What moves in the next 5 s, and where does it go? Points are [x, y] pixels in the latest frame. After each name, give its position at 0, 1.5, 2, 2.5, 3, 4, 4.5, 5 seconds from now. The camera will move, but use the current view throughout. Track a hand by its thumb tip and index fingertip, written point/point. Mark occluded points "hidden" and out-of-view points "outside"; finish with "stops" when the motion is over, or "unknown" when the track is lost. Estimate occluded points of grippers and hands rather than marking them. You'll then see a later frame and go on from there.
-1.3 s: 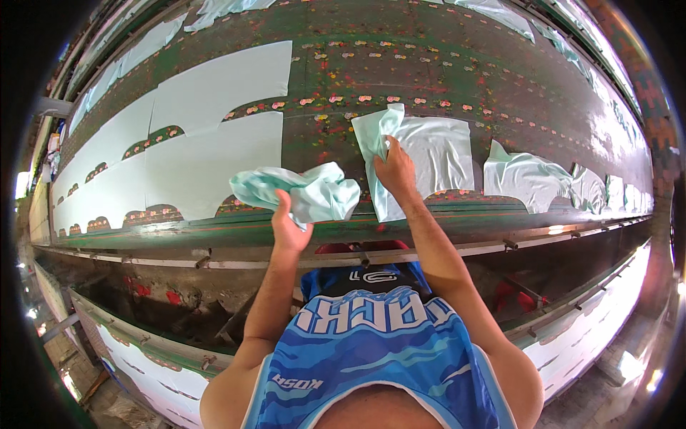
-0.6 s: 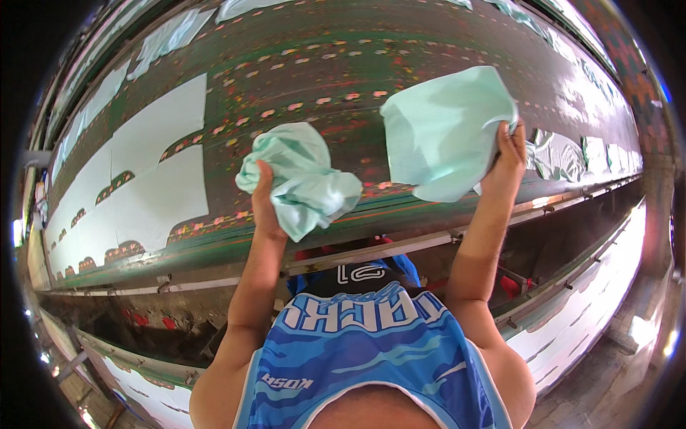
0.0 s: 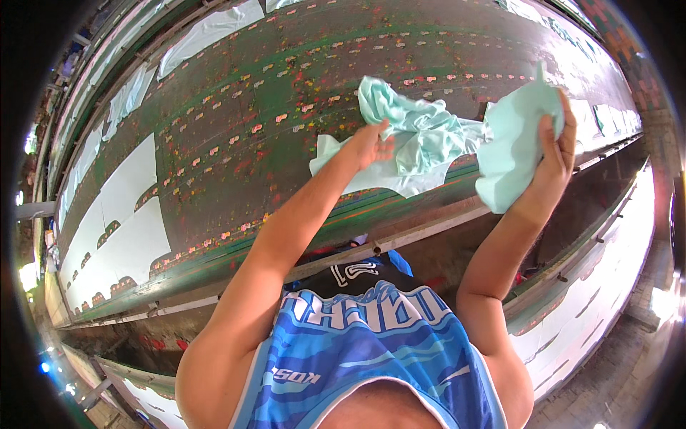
crumpled mint-green cloth bundle: [416, 127] [396, 119] stops
mint-green cut fabric panel: [514, 145] [363, 191] [373, 182] [380, 179] [406, 191] [223, 240] [230, 223] [227, 205]
left hand: [383, 118]/[387, 125] [276, 174]/[276, 164] [284, 177]/[285, 169] [290, 175]/[294, 166] [310, 196]/[307, 194] [149, 269]/[150, 265] [158, 226]/[158, 223] [158, 200]/[158, 197]
right hand: [542, 111]/[552, 89] [431, 151]/[431, 148] [452, 129]/[452, 126] [461, 132]/[461, 133] [507, 165]/[505, 155] [385, 155]/[378, 148] [309, 180]/[305, 162] [307, 155]/[304, 129]

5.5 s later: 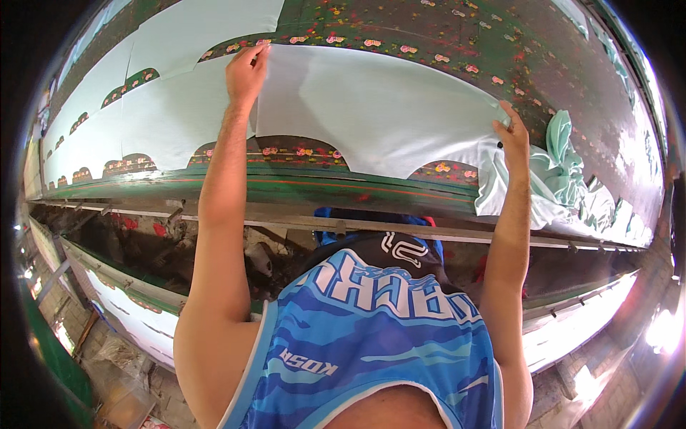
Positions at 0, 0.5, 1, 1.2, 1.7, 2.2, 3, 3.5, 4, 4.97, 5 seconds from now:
mint-green cut fabric panel: [536, 198] [536, 198] [536, 198] [536, 198] [536, 198] [536, 198] [536, 198] [536, 198] [552, 216] [608, 266] [611, 262]
left hand: [267, 47]/[266, 44] [257, 48]/[255, 44] [319, 81]/[297, 54] [406, 125]/[405, 89] [474, 119]/[488, 100] [468, 169]/[484, 147] [318, 106]/[295, 83] [432, 139]/[436, 117] [505, 160]/[504, 154] [515, 212]/[514, 206] [510, 209]/[510, 205]
right hand: [494, 122]/[501, 102] [494, 126]/[500, 104] [491, 135]/[500, 100] [487, 137]/[498, 99] [485, 142]/[509, 104] [494, 165]/[517, 130] [449, 90]/[473, 73] [442, 163]/[450, 136] [512, 209]/[514, 194] [655, 264]/[655, 248] [658, 261]/[657, 245]

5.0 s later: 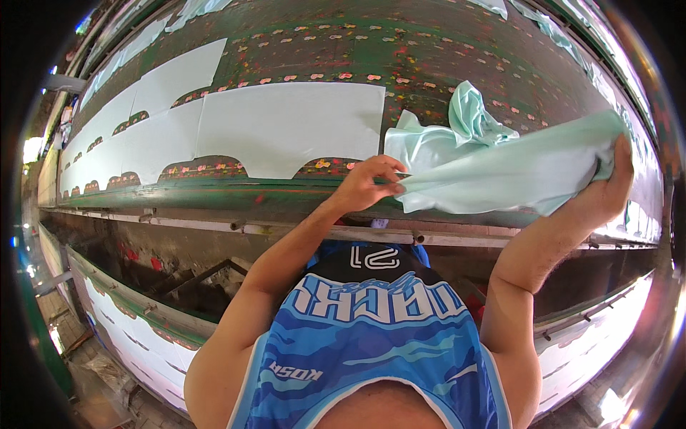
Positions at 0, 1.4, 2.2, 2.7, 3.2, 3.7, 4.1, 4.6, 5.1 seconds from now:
mint-green cut fabric panel: [512, 172] [281, 115] [288, 67] [290, 54] [291, 55] [291, 54] [297, 49] stops
left hand: [400, 189]/[398, 183] [208, 110]/[207, 108] [223, 52]/[223, 51] [229, 40]/[230, 37] [231, 39]/[232, 36] [230, 42]/[231, 36] [251, 52]/[241, 40] [386, 53]/[385, 33] [347, 51]/[335, 32]
right hand: [622, 141]/[607, 123] [419, 68]/[427, 64] [396, 62]/[404, 44] [396, 55]/[403, 32] [394, 55]/[401, 32] [398, 55]/[401, 32] [397, 57]/[400, 31] [395, 66]/[400, 38] [360, 68]/[362, 55]

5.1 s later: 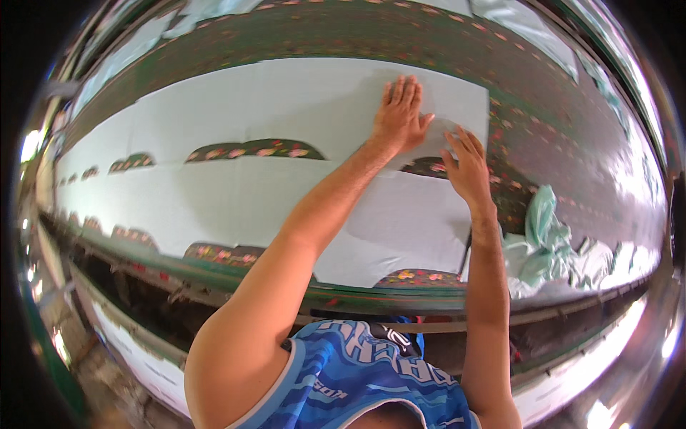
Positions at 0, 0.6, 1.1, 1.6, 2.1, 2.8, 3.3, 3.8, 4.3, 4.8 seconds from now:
crumpled mint-green cloth bundle: [544, 236] [544, 236] [544, 236] [544, 236] [544, 236] [533, 221] [584, 251] [588, 287] [605, 256] [612, 251]
mint-green cut fabric panel: [517, 266] [517, 266] [517, 266] [517, 266] [517, 266] [523, 273] [557, 279] [557, 279] [557, 279] [541, 267]
left hand: [430, 116]/[417, 84] [292, 122]/[250, 108] [287, 124]/[242, 121] [364, 175]/[328, 150] [464, 203]/[446, 174] [483, 237]/[482, 232] [526, 261]/[532, 254] [586, 283]/[593, 275] [535, 261]/[531, 256] [476, 226]/[465, 226]
right hand: [448, 150]/[451, 131] [387, 183]/[390, 160] [399, 243]/[413, 214] [458, 272]/[478, 245] [478, 288]/[484, 268] [530, 219]/[541, 206] [600, 257]/[598, 242] [583, 296]/[587, 288] [604, 264]/[607, 255] [561, 244]/[565, 239]

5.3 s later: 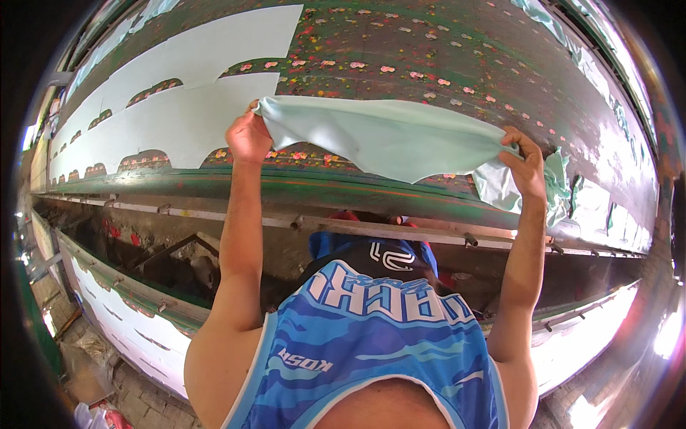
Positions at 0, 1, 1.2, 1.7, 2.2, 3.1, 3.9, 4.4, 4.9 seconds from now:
mint-green cut fabric panel: [391, 137] [559, 210] [542, 199] [534, 193] [532, 192] [552, 240] [375, 158] [373, 135] [375, 126]
left hand: [253, 109]/[256, 104] [499, 124]/[499, 120] [495, 118]/[497, 117] [496, 122]/[499, 119] [489, 130]/[493, 128] [535, 230]/[548, 236] [265, 116]/[260, 115] [280, 84]/[279, 80] [281, 75]/[279, 70]
right hand: [501, 153]/[506, 147] [592, 229]/[595, 227] [580, 212]/[582, 208] [574, 211]/[576, 206] [574, 211]/[575, 206] [593, 239]/[598, 233] [499, 164]/[498, 151] [478, 146]/[485, 120] [478, 133]/[486, 108]

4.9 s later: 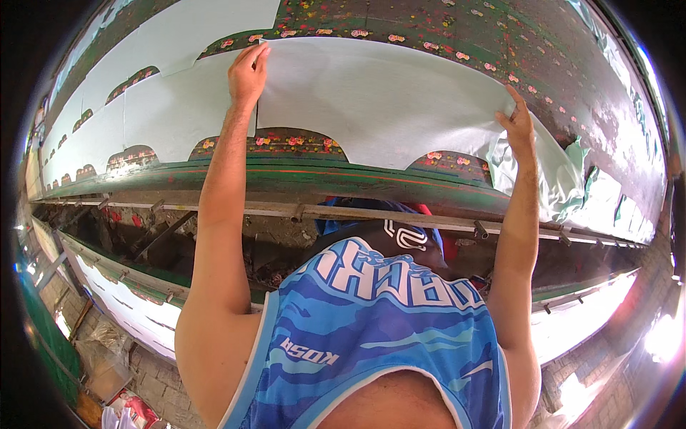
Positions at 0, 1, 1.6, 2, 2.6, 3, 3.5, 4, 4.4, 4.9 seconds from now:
mint-green cut fabric panel: [549, 177] [549, 177] [549, 177] [549, 177] [549, 177] [546, 168] [592, 214] [586, 249] [534, 178] [393, 58]
left hand: [267, 49]/[265, 43] [301, 68]/[278, 43] [488, 107]/[497, 82] [464, 156]/[482, 134] [475, 146]/[478, 117] [506, 95]/[505, 90] [590, 186]/[594, 178] [543, 233]/[550, 222] [395, 146]/[392, 129] [254, 23]/[252, 25]
right hand: [496, 113]/[506, 86] [491, 113]/[496, 79] [483, 135]/[510, 99] [489, 158]/[505, 129] [514, 178]/[519, 162] [530, 176]/[529, 165] [576, 192]/[578, 189] [618, 287]/[631, 259] [606, 179]/[610, 171] [501, 71]/[506, 55]

